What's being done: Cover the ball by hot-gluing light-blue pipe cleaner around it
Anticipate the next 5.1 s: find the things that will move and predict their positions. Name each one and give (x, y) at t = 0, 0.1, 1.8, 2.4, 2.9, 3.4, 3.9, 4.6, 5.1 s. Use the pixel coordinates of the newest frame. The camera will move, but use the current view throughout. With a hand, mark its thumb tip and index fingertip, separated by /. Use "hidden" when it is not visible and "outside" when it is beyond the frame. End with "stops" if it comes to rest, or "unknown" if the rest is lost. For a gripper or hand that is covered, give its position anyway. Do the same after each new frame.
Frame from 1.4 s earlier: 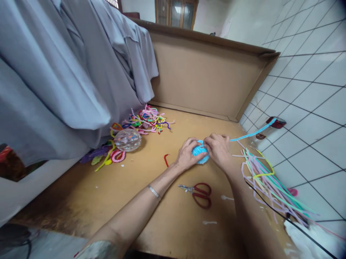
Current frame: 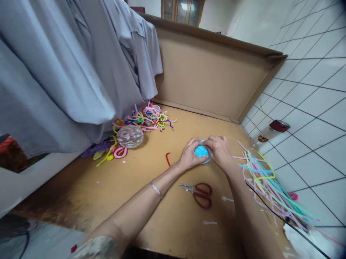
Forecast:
light-blue pipe cleaner: (242, 166) (239, 158) (221, 151) stops

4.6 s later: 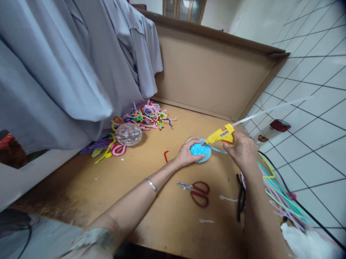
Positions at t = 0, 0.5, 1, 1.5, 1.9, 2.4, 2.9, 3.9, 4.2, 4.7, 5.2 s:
light-blue pipe cleaner: (217, 150) (217, 150) (217, 150) (217, 150) (217, 150) (217, 150) (216, 146) (242, 138) (238, 138) (240, 137) (244, 136)
yellow hot glue gun: (222, 135) (221, 135) (223, 136) (222, 136) (228, 134) (228, 167) (219, 164) (219, 164) (219, 164) (219, 164) hidden
right hand: (226, 142)/(229, 141) (225, 142)/(228, 141) (227, 143)/(229, 142) (225, 142)/(228, 141) (228, 142)/(232, 143) (228, 171)/(234, 174) (220, 147)/(219, 145) (212, 146)/(205, 147) (211, 147)/(203, 146) (208, 147)/(202, 147) (208, 147)/(203, 147)

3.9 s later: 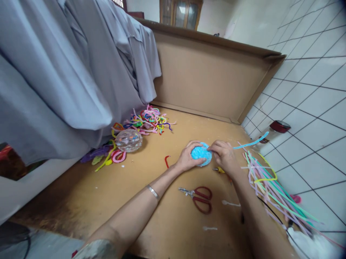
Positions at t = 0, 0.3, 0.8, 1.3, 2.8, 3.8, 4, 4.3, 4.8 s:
left hand: (205, 161)/(203, 146) (205, 161)/(203, 146) (206, 160)/(203, 146) (206, 161)/(201, 147) (205, 161)/(203, 148) (198, 149)/(198, 147) stops
right hand: (213, 149)/(206, 151) (212, 151)/(204, 150) (209, 151)/(203, 151) (209, 151)/(203, 151) (206, 152)/(204, 152) stops

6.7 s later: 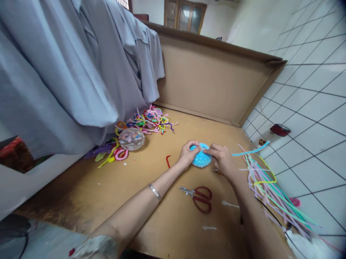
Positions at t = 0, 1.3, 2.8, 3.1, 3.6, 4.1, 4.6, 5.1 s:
light-blue pipe cleaner: (243, 154) (244, 155) (249, 161) (248, 169) (245, 194) (248, 155) (249, 153) (234, 130)
right hand: (209, 153)/(201, 153) (211, 153)/(202, 153) (210, 154)/(206, 154) (198, 174)/(201, 179) (201, 158)/(203, 141) (205, 154)/(207, 155) stops

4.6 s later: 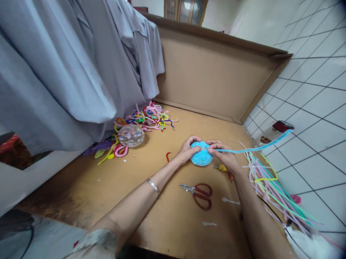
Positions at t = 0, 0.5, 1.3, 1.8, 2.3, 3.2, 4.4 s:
light-blue pipe cleaner: (251, 150) (236, 126) (232, 125) (231, 126) (232, 126) (237, 131) (243, 134)

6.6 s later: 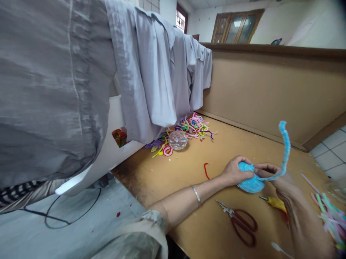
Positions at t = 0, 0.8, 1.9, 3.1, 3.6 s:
light-blue pipe cleaner: (284, 165) hidden (280, 161) (292, 177) (304, 180)

